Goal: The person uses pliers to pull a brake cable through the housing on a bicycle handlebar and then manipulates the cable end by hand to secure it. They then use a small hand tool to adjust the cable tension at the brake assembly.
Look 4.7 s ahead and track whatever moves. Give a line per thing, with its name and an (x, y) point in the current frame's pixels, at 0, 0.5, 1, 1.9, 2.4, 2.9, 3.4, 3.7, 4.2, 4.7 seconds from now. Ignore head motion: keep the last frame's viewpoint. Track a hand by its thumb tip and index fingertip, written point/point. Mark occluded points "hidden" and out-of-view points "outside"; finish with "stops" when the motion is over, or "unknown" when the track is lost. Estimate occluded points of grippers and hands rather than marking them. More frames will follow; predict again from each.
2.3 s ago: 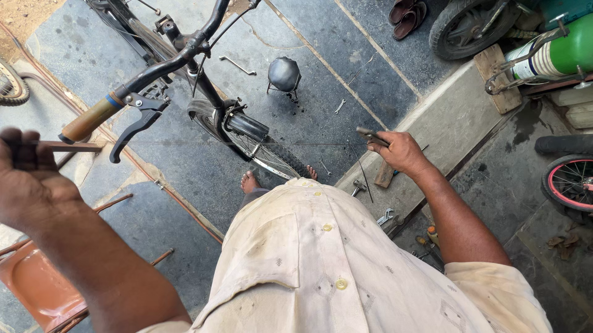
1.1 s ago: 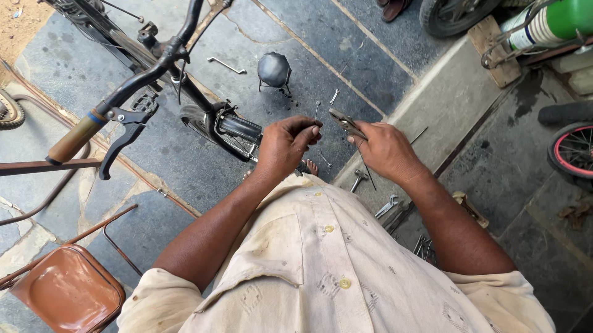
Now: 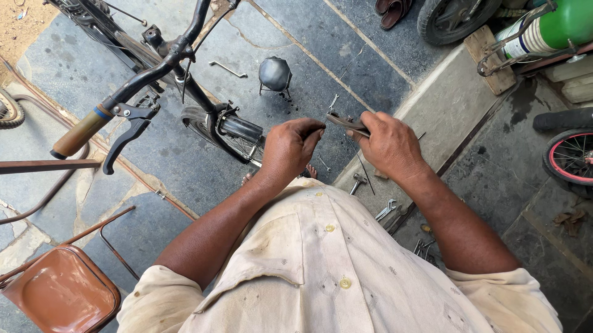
metal pliers: (349, 125) (350, 122) (349, 126) (349, 123) (349, 119) (346, 123) (344, 123) (351, 115) (353, 115) (361, 122)
thin brake cable: (324, 126) (329, 126) (327, 119) (330, 121) (330, 121) (327, 120) (327, 119) (326, 115) (313, 125) (323, 147)
left hand: (322, 131)/(323, 127) (325, 129)/(326, 129) (325, 126)/(325, 124) (327, 125)/(330, 124) (325, 127)/(328, 124) (325, 125)/(327, 122) (324, 123)/(326, 124) (325, 124)/(323, 131) (329, 122)/(326, 127) (335, 121)/(337, 124)
right hand: (351, 136)/(370, 135) (349, 132)/(365, 131) (349, 137)/(356, 122) (353, 129)/(367, 130) (349, 127)/(362, 128) (348, 134)/(359, 132) (343, 130)/(357, 130) (350, 125)/(357, 111) (356, 126)/(364, 118) (368, 133)/(377, 128)

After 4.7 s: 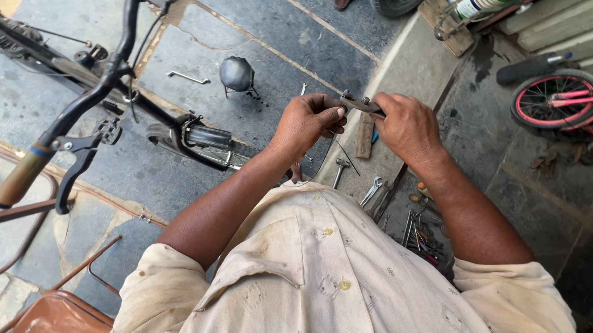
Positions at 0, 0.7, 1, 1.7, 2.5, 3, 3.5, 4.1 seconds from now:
metal pliers: (363, 106) (357, 95) (249, 121) (119, 159) (121, 187) (118, 166) (120, 170) (114, 167)
thin brake cable: (334, 137) (301, 128) (234, 146) (121, 190) (111, 195) stops
left hand: (341, 109)/(342, 112) (298, 106)/(296, 108) (229, 144)/(231, 147) (64, 203)/(98, 189) (72, 198)/(105, 188) (72, 199)/(101, 189) (76, 197)/(101, 187) (78, 200)/(99, 192)
right hand: (372, 116)/(380, 109) (346, 108)/(337, 98) (237, 149)/(237, 141) (122, 191)/(123, 185) (124, 193)/(138, 186) (119, 193)/(123, 191) (116, 194)/(119, 193) (115, 202)/(115, 196)

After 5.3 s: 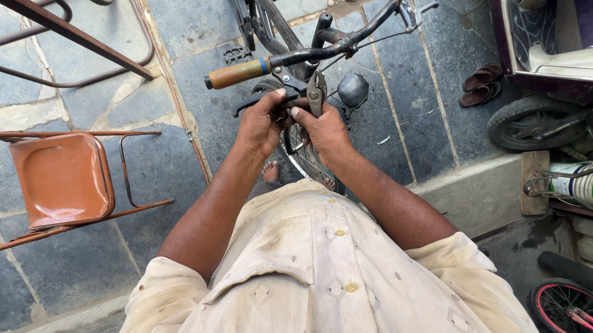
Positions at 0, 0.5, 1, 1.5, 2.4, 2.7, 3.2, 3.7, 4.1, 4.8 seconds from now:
metal pliers: (316, 94) (318, 87) (316, 89) (314, 82) (318, 85) (322, 80) (315, 81) (311, 61) (311, 68) (314, 69)
black bicycle: (311, 61) (311, 61) (311, 61) (309, 56) (309, 62) (310, 58) (311, 57) (316, 50) stops
thin brake cable: (290, 108) (300, 100) (302, 98) (295, 92) (302, 97) (309, 93) (307, 91) (304, 87) (307, 88) (311, 84)
left hand: (279, 93)/(283, 96) (279, 92)/(281, 96) (302, 119)/(291, 109) (265, 97)/(271, 92) (293, 106)/(283, 77) (295, 102)/(282, 75) (297, 99)/(282, 76) (296, 98)/(281, 76) (298, 96)/(284, 73) (298, 97)/(301, 83)
right hand: (294, 113)/(292, 108) (305, 100)/(314, 98) (300, 94)/(315, 95) (301, 94)/(319, 98) (308, 96)/(321, 98) (310, 92)/(317, 88) (310, 88)/(311, 84) (305, 88)/(306, 82) (309, 91)/(307, 83) (312, 90)/(320, 82)

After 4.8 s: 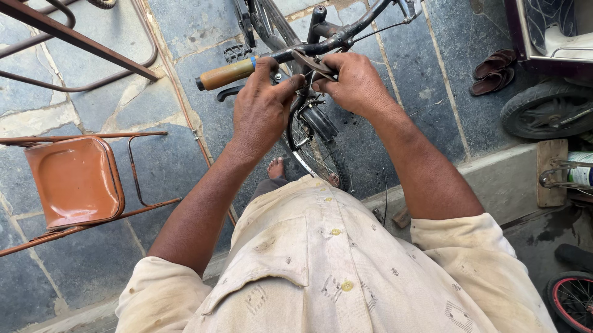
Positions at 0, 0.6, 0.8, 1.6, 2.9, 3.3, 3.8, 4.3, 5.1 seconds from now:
metal pliers: (314, 66) (317, 60) (319, 60) (304, 71) (291, 66) (273, 59) (272, 52) (270, 82) (285, 76)
black bicycle: (315, 48) (317, 47) (318, 45) (321, 47) (320, 45) (313, 47) (314, 42) (306, 53) (299, 60)
thin brake cable: (311, 81) (313, 79) (314, 76) hidden hidden hidden hidden hidden (282, 94)
left hand: (298, 95)/(301, 81) (292, 93)/(301, 78) (292, 95)/(301, 79) (298, 93)/(289, 82) (269, 84)/(277, 67) (247, 79)/(260, 57) (246, 75)/(255, 57) (256, 91)/(260, 75) (253, 105)/(261, 86)
right hand: (313, 88)/(321, 79) (316, 85)/(323, 78) (317, 82)/(324, 75) (319, 81)/(315, 71) (300, 79)/(303, 77) (281, 74)/(285, 69) (275, 71)/(275, 69) (281, 89)/(285, 78) (285, 96)/(289, 88)

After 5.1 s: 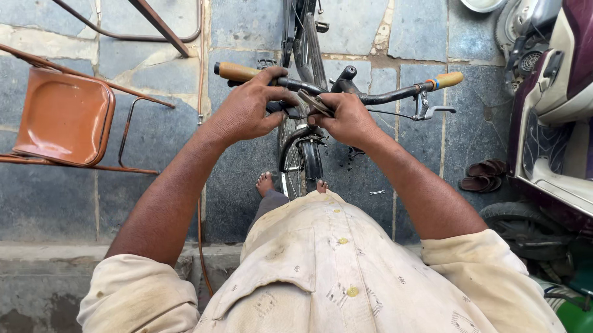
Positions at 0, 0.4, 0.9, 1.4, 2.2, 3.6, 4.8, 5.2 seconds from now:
metal pliers: (316, 103) (313, 102) (318, 101) (323, 99) (318, 102) (322, 99) (309, 97) (332, 105)
black bicycle: (334, 93) (335, 91) (337, 94) (333, 94) (334, 93) (335, 92) (328, 89) (320, 88)
thin brake cable: (307, 117) (308, 118) (312, 118) (307, 117) (306, 116) (306, 113) (296, 110) (305, 110)
left hand: (278, 118)/(291, 103) (277, 128)/(290, 75) (268, 94)/(293, 77) (287, 121)/(282, 75) (273, 115)/(287, 73) (280, 112)/(290, 74) (287, 118)/(280, 100) (298, 118)/(292, 104)
right hand: (310, 121)/(315, 115) (309, 119)/(317, 115) (316, 118)/(319, 115) (320, 116)/(325, 111) (308, 121)/(305, 112) (311, 116)/(311, 111) (305, 112)/(312, 113) (325, 121)/(322, 124)

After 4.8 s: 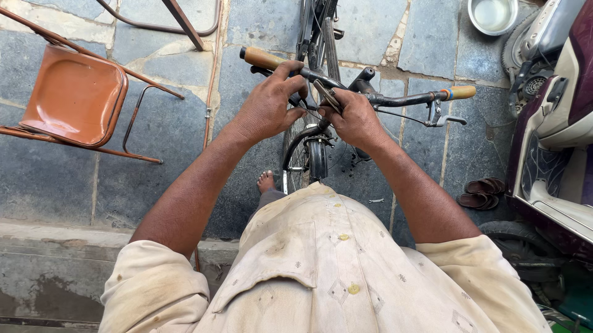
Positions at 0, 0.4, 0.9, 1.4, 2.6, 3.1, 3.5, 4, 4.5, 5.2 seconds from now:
metal pliers: (327, 96) (350, 107) (351, 133) (342, 117) (345, 124) (343, 122) (343, 122) (342, 122) (339, 124) (338, 119)
left hand: (304, 116)/(299, 97) (315, 116)/(310, 102) (316, 117)/(308, 98) (312, 116)/(309, 104) (316, 126)/(310, 109) stops
right hand: (322, 112)/(329, 113) (342, 122)/(337, 125) (353, 151)/(358, 153) (356, 132)/(348, 117) (355, 136)/(358, 136) (352, 134)/(343, 132) (345, 134)/(351, 143) (355, 131)/(355, 116) (350, 138)/(341, 137) (357, 120)/(354, 107)

